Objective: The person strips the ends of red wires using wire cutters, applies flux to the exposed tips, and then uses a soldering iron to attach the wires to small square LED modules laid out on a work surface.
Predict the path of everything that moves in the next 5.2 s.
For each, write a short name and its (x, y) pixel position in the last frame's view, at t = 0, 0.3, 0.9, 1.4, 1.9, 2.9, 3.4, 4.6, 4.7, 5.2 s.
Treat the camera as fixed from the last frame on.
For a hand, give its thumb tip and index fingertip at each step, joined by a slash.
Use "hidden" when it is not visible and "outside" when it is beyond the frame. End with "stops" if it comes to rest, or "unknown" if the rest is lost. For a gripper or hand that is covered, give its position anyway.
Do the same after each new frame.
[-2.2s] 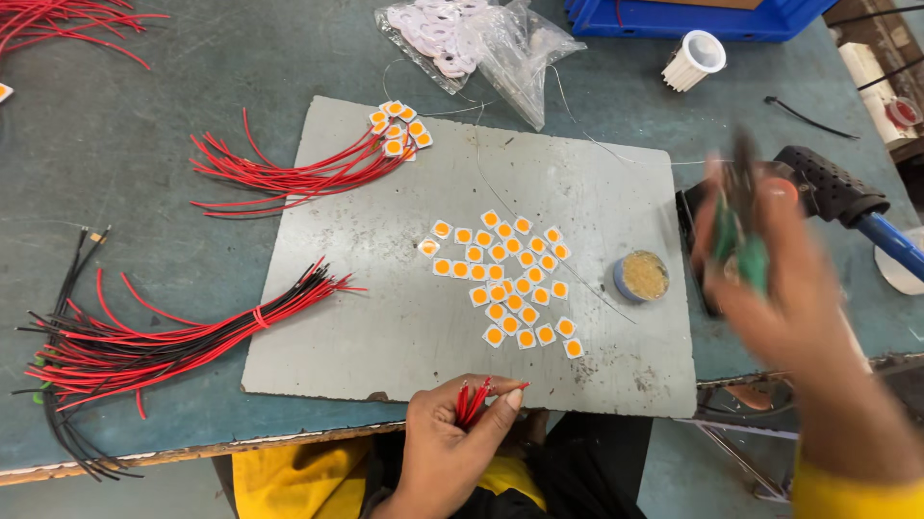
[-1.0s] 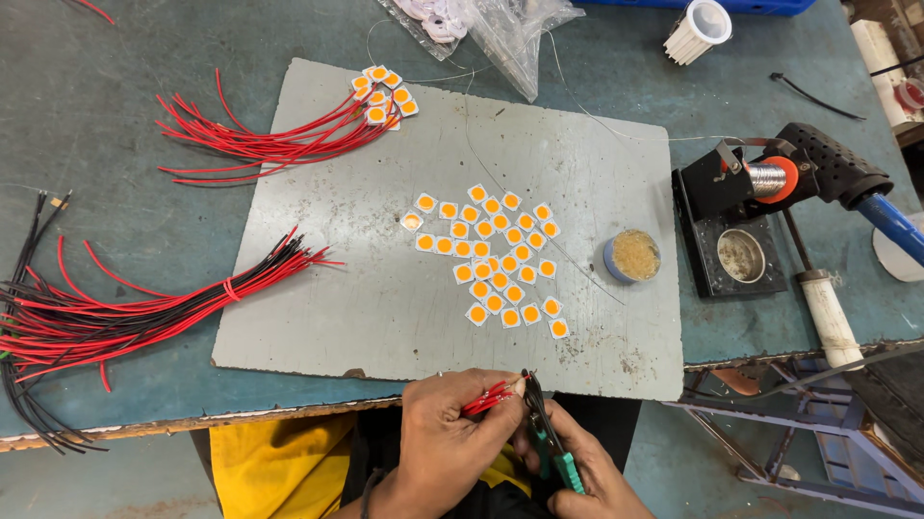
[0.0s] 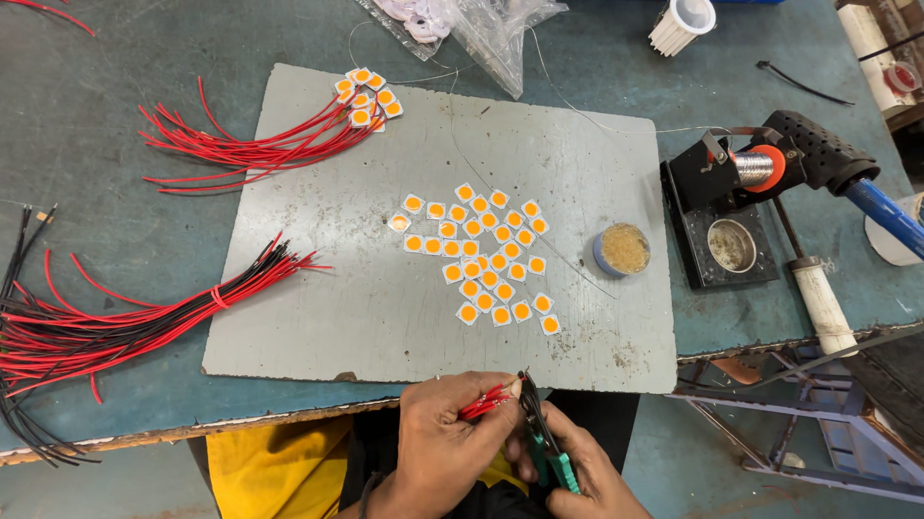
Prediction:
green-handled wire cutters: (543, 437) (548, 433) (549, 437) (756, 457) (583, 430) (563, 412) (560, 405) (537, 430) (533, 414) (543, 424)
small bunch of red wires: (484, 404) (493, 404) (495, 407) (402, 449) (458, 404) (456, 372) (453, 374) (482, 374) (477, 378) (479, 409)
left hand: (514, 407)/(513, 381) (522, 404)/(530, 388) (522, 405)/(526, 389) (499, 436)/(504, 434) (506, 407)/(506, 403) (471, 380)/(485, 374) (451, 369)/(467, 369) (497, 376)/(487, 370) (502, 376)/(496, 369) (515, 393)/(513, 385)
right hand: (562, 496)/(514, 408) (568, 497)/(516, 404) (551, 491)/(525, 443) (753, 455)/(782, 415) (599, 501)/(551, 412) (589, 428)/(532, 400) (571, 414)/(531, 392) (553, 454)/(509, 409) (547, 462)/(509, 397) (566, 480)/(531, 396)

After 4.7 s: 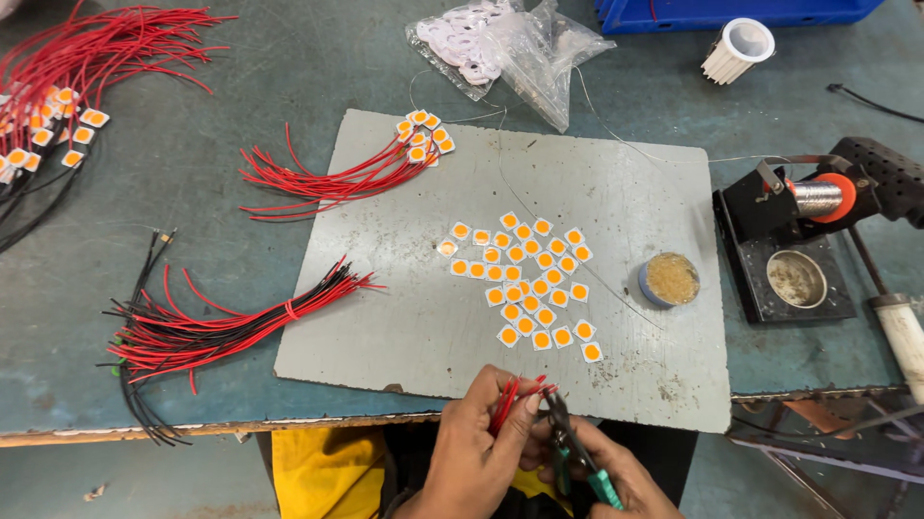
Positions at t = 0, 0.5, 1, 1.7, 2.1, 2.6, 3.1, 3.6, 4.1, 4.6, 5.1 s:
green-handled wire cutters: (570, 447) (582, 459) (585, 463) (589, 457) (616, 485) (663, 456) (769, 481) (639, 484) (850, 457) (748, 420) (662, 427)
small bunch of red wires: (510, 402) (508, 434) (515, 433) (519, 429) (524, 445) (505, 413) (282, 339) (549, 430) (431, 430) (503, 414) (529, 452)
left hand: (535, 402)/(530, 395) (545, 420)/(544, 412) (551, 413)/(546, 410) (554, 414)/(546, 405) (569, 447)/(570, 443) (529, 413)/(533, 394) (338, 317)/(363, 333) (597, 426)/(572, 470) (549, 406)/(520, 450) (520, 406)/(494, 445) (561, 460)/(511, 480)
right hand: (583, 500)/(547, 427) outside/(571, 428) outside/(559, 422) (588, 511)/(553, 440) outside/(600, 464) (662, 511)/(641, 436) (743, 511)/(731, 436) (632, 509)/(625, 440) (736, 452)/(695, 426) (723, 486)/(708, 393) (601, 451)/(623, 417)

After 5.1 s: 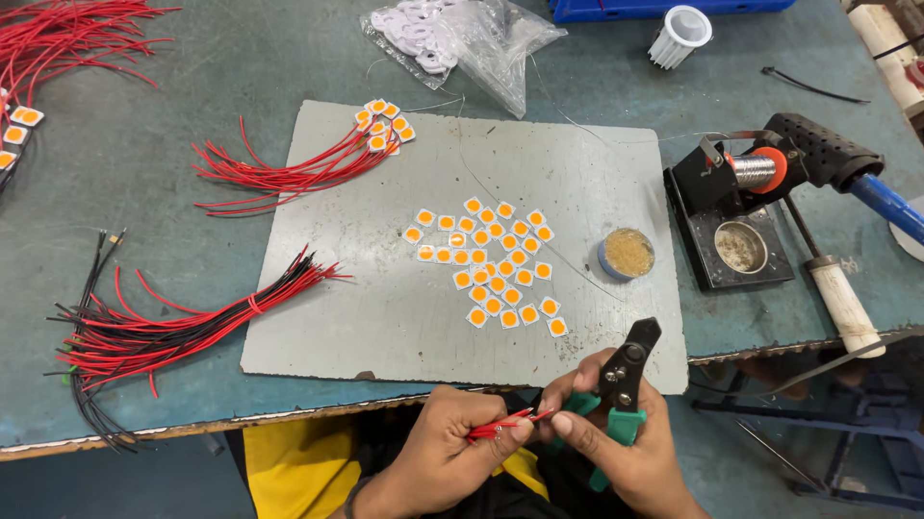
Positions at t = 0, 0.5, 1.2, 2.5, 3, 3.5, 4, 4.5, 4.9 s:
green-handled wire cutters: (618, 392) (621, 397) (713, 339) (676, 349) (668, 349) (665, 269) (594, 120) (590, 129) (590, 129)
small bunch of red wires: (495, 427) (494, 418) (489, 397) (501, 393) (508, 392) (464, 399) (440, 404) (479, 395) (481, 385)
left hand: (525, 430)/(480, 455) (522, 415)/(497, 453) (519, 411)/(512, 419) (475, 381)/(541, 403) (485, 391)/(541, 404) (435, 404)/(499, 413) (414, 440)/(472, 429) (467, 419)/(493, 429) (475, 404)/(510, 409)
right hand: (563, 420)/(583, 387) (561, 415)/(585, 384) (655, 339)/(687, 315) (631, 358)/(647, 329) (629, 357)/(640, 330) (626, 290)/(632, 237) (548, 142)/(583, 88) (500, 403)/(488, 371) (502, 389)/(505, 373)

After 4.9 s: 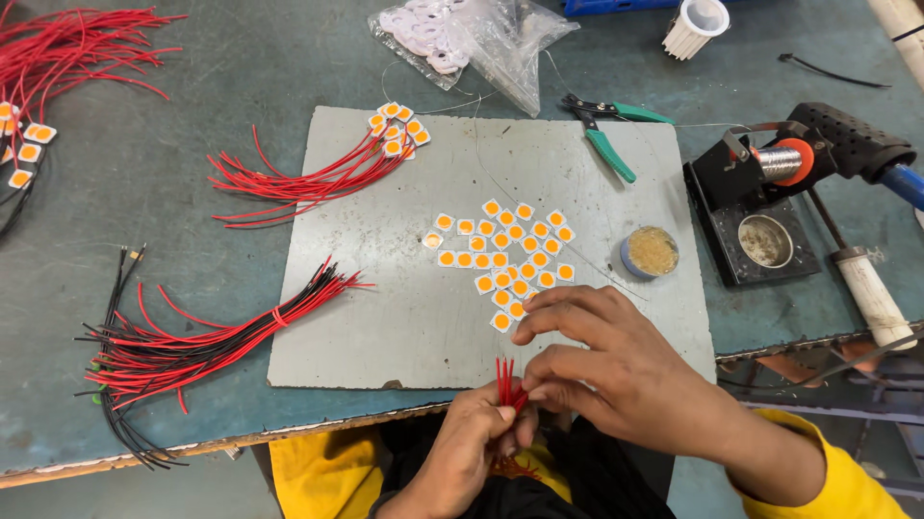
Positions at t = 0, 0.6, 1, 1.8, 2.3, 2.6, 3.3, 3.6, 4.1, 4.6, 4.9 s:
small bunch of red wires: (510, 392) (536, 383) (546, 390) (553, 395) (571, 371) (566, 378) (555, 368) (553, 367) (547, 362) stops
left hand: (504, 411)/(538, 415) (536, 401)/(555, 389) (546, 400)/(556, 400) (543, 423)/(538, 441) (559, 397)/(570, 387) (563, 395)/(570, 388) (548, 385)/(565, 382) (549, 386)/(559, 384) (547, 384)/(560, 379) (551, 383)/(562, 372) (541, 375)/(557, 405)
right hand: (534, 398)/(537, 381) (558, 407)/(526, 381) (566, 381)/(545, 381) (549, 411)/(542, 371) (565, 388)/(576, 333) (572, 378)/(576, 336) (559, 377)/(555, 369) (559, 375)/(579, 379) (564, 376)/(575, 340) (548, 369)/(526, 352) (560, 362)/(529, 352)

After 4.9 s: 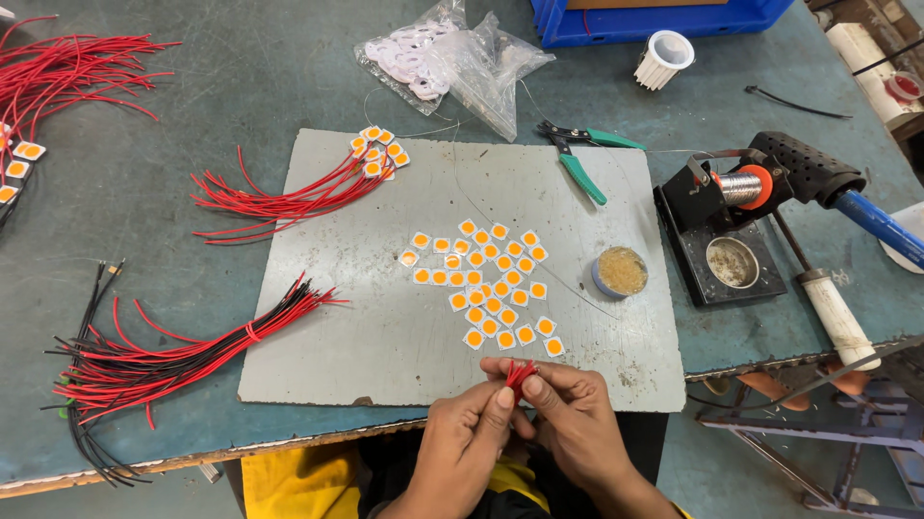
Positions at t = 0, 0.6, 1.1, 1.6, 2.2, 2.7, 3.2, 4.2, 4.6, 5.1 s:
small bunch of red wires: (517, 378) (519, 387) (527, 395) (513, 401) (503, 396) (501, 392) (501, 384) (567, 373) (529, 383) (540, 403)
left hand: (510, 393)/(527, 424) (516, 407)/(528, 413) (521, 411)/(530, 409) (522, 413)/(522, 403) (504, 412)/(520, 413) (502, 409)/(521, 426) (502, 396)/(521, 405) (547, 412)/(547, 424) (482, 456)/(497, 458) outside
right hand: (529, 380)/(501, 371) (524, 397)/(521, 361) (541, 376)/(535, 349) (527, 388)/(525, 370) (510, 399)/(520, 345) (510, 395)/(503, 359) (517, 394)/(499, 375) (604, 351)/(572, 345) (586, 325)/(546, 312) (640, 333)/(585, 320)

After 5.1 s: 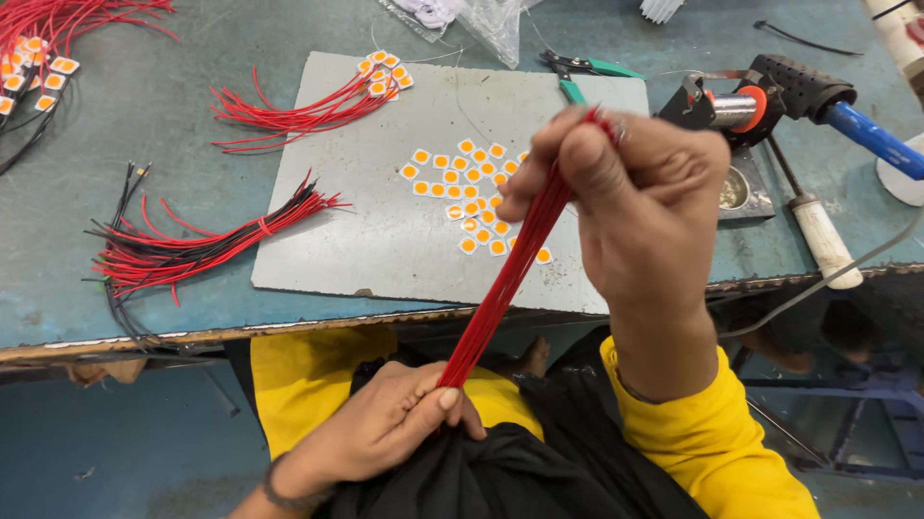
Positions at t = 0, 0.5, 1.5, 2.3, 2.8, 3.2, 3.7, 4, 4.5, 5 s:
small bunch of red wires: (515, 262) (583, 201) (528, 278) (524, 237) (494, 260) (496, 275) (492, 274) (495, 274) (499, 274) (507, 248)
left hand: (446, 396)/(451, 408) (564, 241)/(562, 185) (522, 297)/(533, 318) (520, 252)/(527, 275) (485, 270)/(496, 285) (494, 288)/(507, 302) (486, 287)/(504, 297) (491, 288)/(508, 293) (497, 288)/(506, 291) (502, 266)/(513, 281)
right hand: (590, 141)/(549, 154) (591, 194)/(567, 191) (537, 281)/(536, 242) (531, 239)/(528, 209) (506, 272)/(507, 217) (499, 282)/(485, 272) (507, 276)/(503, 279) (510, 275)/(503, 275) (515, 266)/(505, 271) (521, 255)/(525, 216)

